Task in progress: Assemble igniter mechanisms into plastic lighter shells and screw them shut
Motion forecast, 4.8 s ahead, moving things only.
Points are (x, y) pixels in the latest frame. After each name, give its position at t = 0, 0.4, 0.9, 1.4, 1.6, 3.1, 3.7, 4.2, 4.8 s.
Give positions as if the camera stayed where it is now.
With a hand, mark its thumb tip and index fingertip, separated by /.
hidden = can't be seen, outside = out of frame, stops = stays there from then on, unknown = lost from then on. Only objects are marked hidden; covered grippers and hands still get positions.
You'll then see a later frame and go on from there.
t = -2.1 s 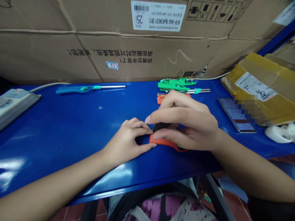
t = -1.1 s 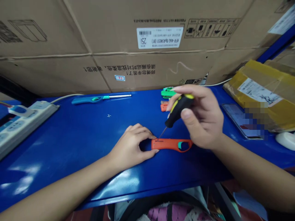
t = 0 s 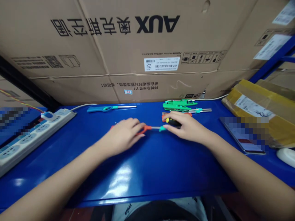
black and yellow screwdriver: (174, 123) (169, 119) (145, 109) (148, 109) stops
assembled orange lighter: (143, 129) (105, 114) (103, 115) (100, 115) (104, 115) stops
orange lighter shell half: (166, 114) (166, 114) (166, 114) (170, 116) (175, 117) (149, 119) (146, 120) stops
orange lighter shell half: (159, 121) (162, 120) (165, 119) (168, 119) (174, 119) (161, 135) (162, 142) (159, 144) (160, 143)
metal igniter tube with wires: hidden hidden hidden hidden hidden (188, 122) (181, 124) (187, 121) (187, 121)
teal plastic trigger: hidden hidden hidden hidden hidden (170, 133) (167, 141) (166, 141) (163, 133)
clear lighter fuel tank: hidden hidden hidden hidden hidden (155, 133) (153, 140) (151, 140) (151, 135)
left hand: (143, 134)/(144, 127) (110, 117)/(111, 114) (107, 117)/(110, 113) (108, 115)/(114, 116) (118, 115)/(121, 116) (150, 137)/(152, 127) (150, 144)/(155, 136) (152, 142)/(155, 141) (153, 144)/(155, 136)
right hand: (166, 127)/(164, 124) (164, 121)/(161, 117) (139, 112)/(138, 107) (167, 116)/(165, 113) (176, 123)/(176, 116) (165, 140)/(165, 131) (173, 127)/(174, 128) (171, 141)/(169, 142) (168, 133)/(167, 133)

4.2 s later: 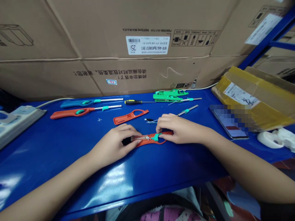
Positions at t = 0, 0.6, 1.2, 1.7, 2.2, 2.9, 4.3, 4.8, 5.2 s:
metal igniter tube with wires: (177, 115) (177, 115) (178, 115) (170, 122) (173, 123) (170, 124) (167, 124) stops
teal plastic trigger: (156, 138) (153, 128) (156, 129) stops
clear lighter fuel tank: (140, 138) (140, 131) (140, 130) (138, 133) stops
left hand: (140, 140)/(144, 137) (142, 142)/(144, 132) (139, 147)/(139, 142) (143, 135)/(147, 128) (156, 127)/(157, 125) (157, 128)/(156, 126) (158, 130)/(158, 126) (157, 128)/(157, 127) (158, 130)/(158, 128)
right hand: (162, 136)/(160, 138) (158, 127)/(158, 127) (182, 116)/(178, 113) (179, 122)/(179, 122) (177, 125)/(177, 125) (165, 126)/(166, 126) (165, 127)/(166, 127) (166, 128)/(166, 128) (165, 129)/(164, 129)

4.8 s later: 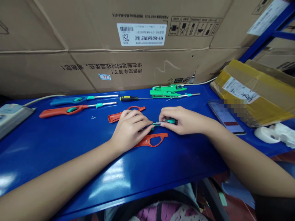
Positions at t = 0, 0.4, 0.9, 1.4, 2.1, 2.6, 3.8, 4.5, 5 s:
orange lighter shell half: (122, 114) (122, 114) (122, 114) (122, 114) (122, 114) (122, 114) (121, 113) (148, 154) (147, 145)
orange lighter shell half: (147, 141) (147, 141) (147, 141) (147, 141) (147, 141) (147, 141) (147, 141) (139, 121) (144, 110)
left hand: (153, 126)/(153, 125) (154, 128)/(154, 126) (153, 128)/(154, 126) (153, 127)/(154, 125) (155, 128)/(155, 127) (155, 129)/(155, 125) (119, 119)/(114, 114) (140, 165)/(140, 154) (135, 145)/(136, 136)
right hand: (163, 126)/(163, 125) (161, 127)/(161, 127) (161, 126)/(161, 126) (161, 127)/(158, 126) (161, 130)/(158, 129) (165, 131)/(166, 130) (162, 124)/(161, 121) (159, 125)/(159, 122) (162, 111)/(160, 111)

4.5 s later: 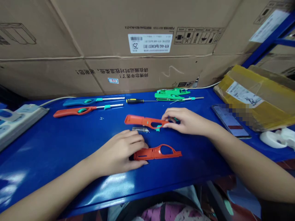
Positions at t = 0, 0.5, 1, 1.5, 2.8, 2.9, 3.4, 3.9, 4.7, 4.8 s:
orange lighter shell half: (154, 153) (154, 145) (149, 140) (146, 135) (149, 135) stops
orange lighter shell half: (147, 122) (150, 111) stops
metal igniter tube with wires: (170, 120) (170, 120) (168, 121) (166, 121) (168, 132) (168, 132) (168, 132) (169, 131) (167, 133) (167, 133)
left hand: (146, 163)/(146, 153) (142, 145)/(143, 136) (142, 144)/(143, 138) (141, 137)/(137, 130) (145, 140)/(148, 138) (145, 140)/(148, 138) (145, 140)/(148, 137) (146, 140)/(149, 136) stops
right hand: (165, 127)/(164, 123) (167, 113)/(165, 113) (169, 123)/(169, 122) (168, 125)/(168, 123) (171, 135)/(172, 134) (170, 135)/(172, 135) (170, 135)/(173, 135) (170, 135)/(170, 134) (167, 136)/(169, 134) (166, 136)/(169, 134)

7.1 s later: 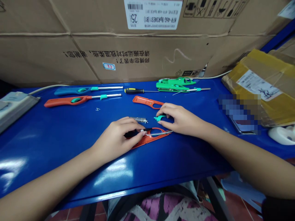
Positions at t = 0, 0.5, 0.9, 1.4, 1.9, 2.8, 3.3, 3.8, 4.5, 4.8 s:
orange lighter shell half: (147, 138) (147, 138) (147, 137) (148, 138) (149, 148) (150, 151) (149, 148) (150, 148) (150, 146) (150, 146)
metal igniter tube with wires: (166, 132) (164, 132) (167, 131) (170, 131) (170, 133) (171, 134) (171, 134) (172, 132) stops
left hand: (145, 133)/(148, 132) (144, 135)/(148, 131) (144, 134)/(148, 132) (145, 134)/(147, 132) (148, 139)/(150, 138) (149, 144)/(150, 144) (149, 143)/(150, 142) (149, 144)/(150, 143) (148, 142)/(149, 141) (149, 145)/(149, 142)
right hand: (160, 122)/(156, 118) (158, 125)/(153, 121) (160, 112)/(154, 114) (159, 122)/(155, 115) (163, 126)/(157, 119) (168, 143)/(164, 142) (168, 139)/(167, 141) (171, 136)/(169, 140) (175, 137)/(165, 134) (175, 134)/(173, 134)

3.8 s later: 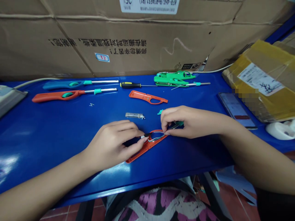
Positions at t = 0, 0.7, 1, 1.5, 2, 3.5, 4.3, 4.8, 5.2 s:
orange lighter shell half: (146, 145) (146, 143) (147, 143) (145, 137) (139, 130) stops
metal igniter tube with wires: (170, 128) (172, 128) (172, 127) (170, 127) (164, 122) (158, 128) (158, 128) (160, 124) (157, 120)
left hand: (145, 141)/(146, 140) (144, 139)/(145, 138) (145, 142)/(146, 139) (145, 144)/(149, 132) (139, 135)/(141, 126) (147, 137)/(148, 125) (146, 137)/(148, 126) (145, 137)/(147, 124) (146, 135)/(145, 121)
right hand: (168, 132)/(167, 136) (172, 134)/(162, 131) (172, 130)/(170, 130) (171, 130)/(174, 129) (165, 124)/(167, 124) (156, 131)/(161, 132) (155, 130)/(161, 131) (157, 128)/(161, 128) (156, 122)/(159, 128)

